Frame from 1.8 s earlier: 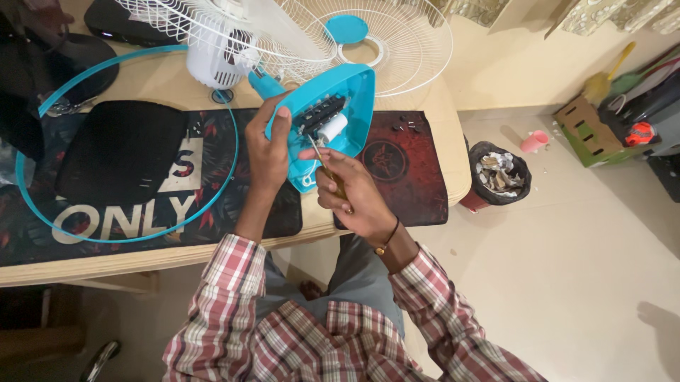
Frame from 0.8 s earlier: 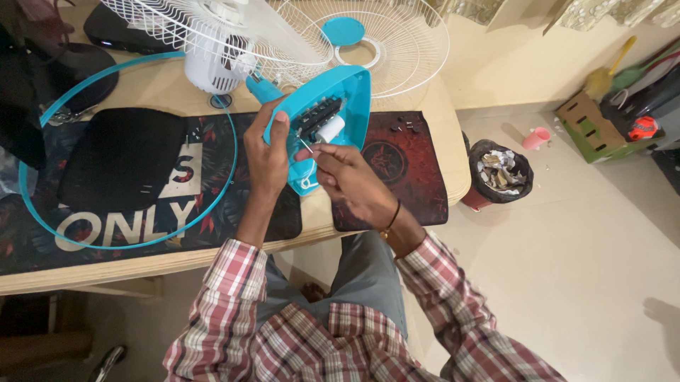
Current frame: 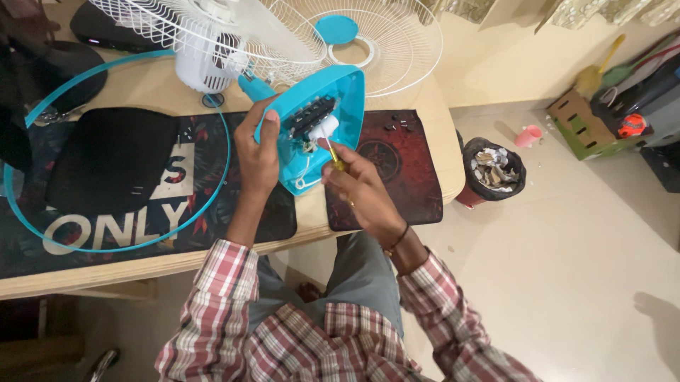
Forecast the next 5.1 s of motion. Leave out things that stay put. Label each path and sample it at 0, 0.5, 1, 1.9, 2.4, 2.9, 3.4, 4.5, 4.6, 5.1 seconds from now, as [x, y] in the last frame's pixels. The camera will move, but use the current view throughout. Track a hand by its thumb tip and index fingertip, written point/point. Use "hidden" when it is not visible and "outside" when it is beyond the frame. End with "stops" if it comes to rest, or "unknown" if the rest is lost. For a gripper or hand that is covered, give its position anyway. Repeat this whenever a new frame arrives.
yellow-handled screwdriver: [337, 161] [315, 172] [314, 170] [313, 169] [319, 162] [337, 155] [318, 171] [319, 157] [325, 158] [337, 157]
right hand: [327, 170]/[319, 144] [324, 168]/[302, 176] [323, 165]/[301, 172] [323, 167]/[301, 173] [320, 161]/[307, 165] [336, 161]/[325, 138] [326, 169]/[307, 177] [316, 160]/[314, 154] [316, 165]/[316, 150] [328, 159]/[330, 153]

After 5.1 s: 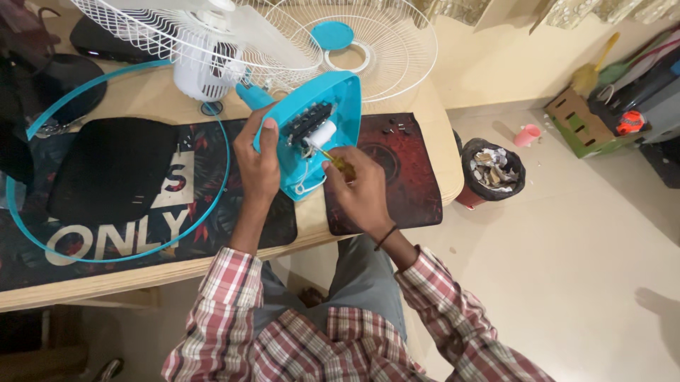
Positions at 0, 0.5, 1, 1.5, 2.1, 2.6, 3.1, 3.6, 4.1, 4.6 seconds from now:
yellow-handled screwdriver: [335, 161] [316, 143] [311, 174] [308, 175] [315, 159] [329, 167] [308, 174] [309, 167] [329, 163] [310, 175]
right hand: [325, 163]/[328, 157] [305, 141]/[297, 157] [316, 169]/[294, 181] [318, 167]/[295, 180] [314, 169]/[316, 156] [320, 166]/[320, 155] [315, 170]/[290, 171] [317, 163]/[299, 173] [329, 168]/[314, 145] [314, 173]/[296, 180]

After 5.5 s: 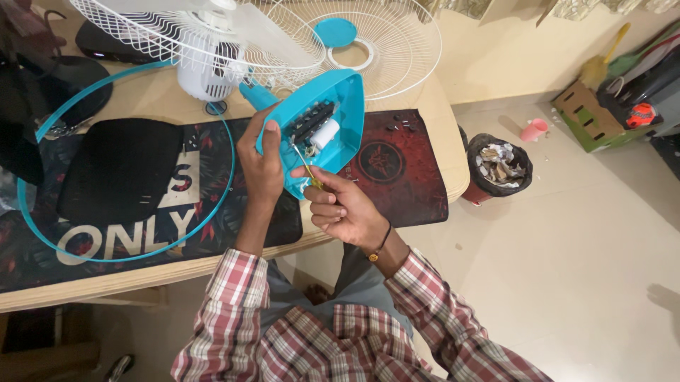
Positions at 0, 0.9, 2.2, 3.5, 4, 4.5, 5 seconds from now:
yellow-handled screwdriver: [311, 174] [326, 158] [309, 144] [371, 172] [359, 176] [380, 168] [385, 165]
left hand: [272, 120]/[283, 107] [274, 119]/[282, 104] [273, 120]/[281, 105] [269, 121]/[277, 107] [265, 123]/[275, 108] [266, 122]/[274, 107] [256, 148]/[239, 119]
right hand: [319, 169]/[297, 175] [329, 168]/[316, 145] [294, 141]/[292, 156] [369, 178]/[372, 171] [354, 180]/[360, 176] [372, 174]/[371, 165] [383, 175]/[381, 161]

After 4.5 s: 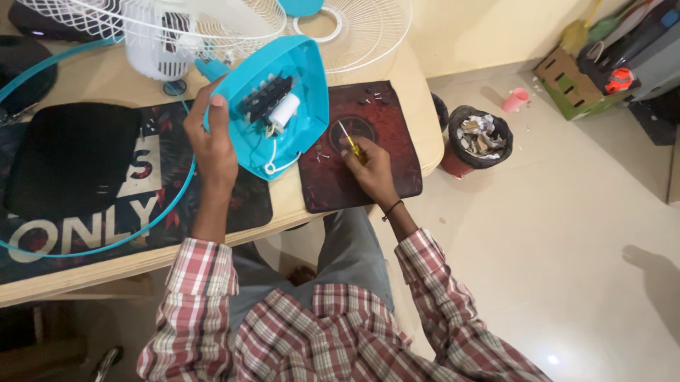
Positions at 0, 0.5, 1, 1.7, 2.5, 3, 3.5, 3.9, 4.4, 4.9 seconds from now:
table fan with teal base: [270, 103] [276, 99] [276, 99] [280, 91] [278, 92] [275, 97] [280, 97] stops
yellow-handled screwdriver: [354, 145] [358, 142] [359, 143] [358, 140] [343, 148] [345, 151] [333, 141] [328, 138] stops
left hand: [218, 96]/[230, 80] [209, 124]/[190, 94] [272, 140]/[241, 121] [301, 130]/[284, 116] [294, 133]/[279, 131] [305, 133]/[303, 121] [284, 114]/[310, 104] [285, 117]/[311, 106] stops
right hand: [346, 152]/[345, 143] [356, 153]/[354, 138] [356, 151]/[354, 137] [358, 150]/[358, 140] [350, 158]/[342, 151] [354, 148]/[337, 144] [343, 138]/[323, 142] [337, 136]/[318, 142] [335, 132]/[320, 141] [332, 129]/[323, 140]

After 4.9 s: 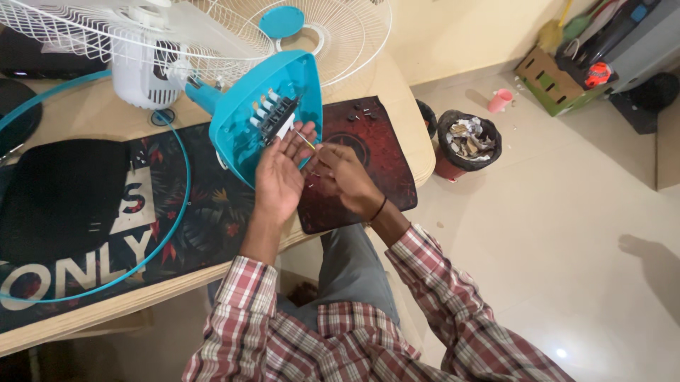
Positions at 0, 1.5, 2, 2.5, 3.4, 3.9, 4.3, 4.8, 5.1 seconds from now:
yellow-handled screwdriver: [316, 151] [315, 143] [310, 138] [320, 149] [309, 155] [311, 155] [311, 154] [307, 139] [309, 138]
left hand: [276, 139]/[298, 125] [248, 145]/[251, 126] [248, 144]/[252, 128] [247, 147]/[251, 132] [247, 149]/[245, 127] stops
right hand: [319, 146]/[311, 157] [310, 141]/[313, 163] [328, 143]/[326, 130] [316, 151]/[317, 159] [313, 149]/[294, 154] [316, 149]/[298, 156] [313, 146]/[301, 159] [322, 145]/[322, 134] [320, 147]/[315, 131]

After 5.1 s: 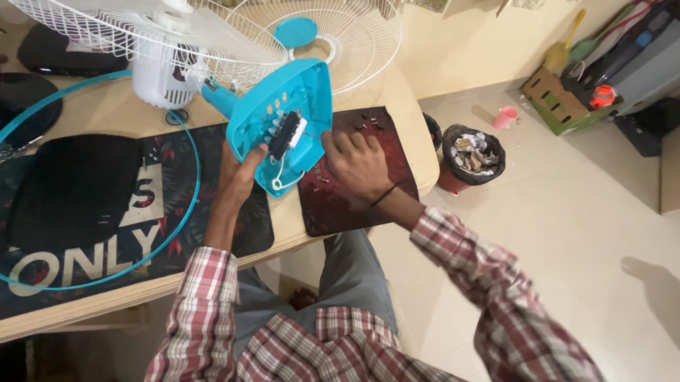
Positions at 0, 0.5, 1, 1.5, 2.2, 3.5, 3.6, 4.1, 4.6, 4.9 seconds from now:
yellow-handled screwdriver: [323, 140] [332, 163] [321, 156] [322, 156] [323, 141] [321, 154] [321, 153] [324, 141] [335, 146] [320, 148]
left hand: [262, 147]/[265, 128] [262, 149]/[264, 130] [262, 148]/[264, 130] [263, 151]/[263, 127] [261, 150]/[264, 126] [261, 150]/[263, 129] [260, 151]/[264, 131] [263, 152]/[267, 134] [259, 152]/[255, 127] [257, 150]/[251, 124]
right hand: [334, 149]/[329, 134] [332, 158]/[315, 162] [324, 152]/[315, 160] [325, 150]/[320, 160] [335, 145]/[336, 136] [324, 148]/[305, 152] [324, 147]/[305, 153] [313, 141]/[308, 144] [331, 146]/[318, 149] [324, 151]/[310, 155]

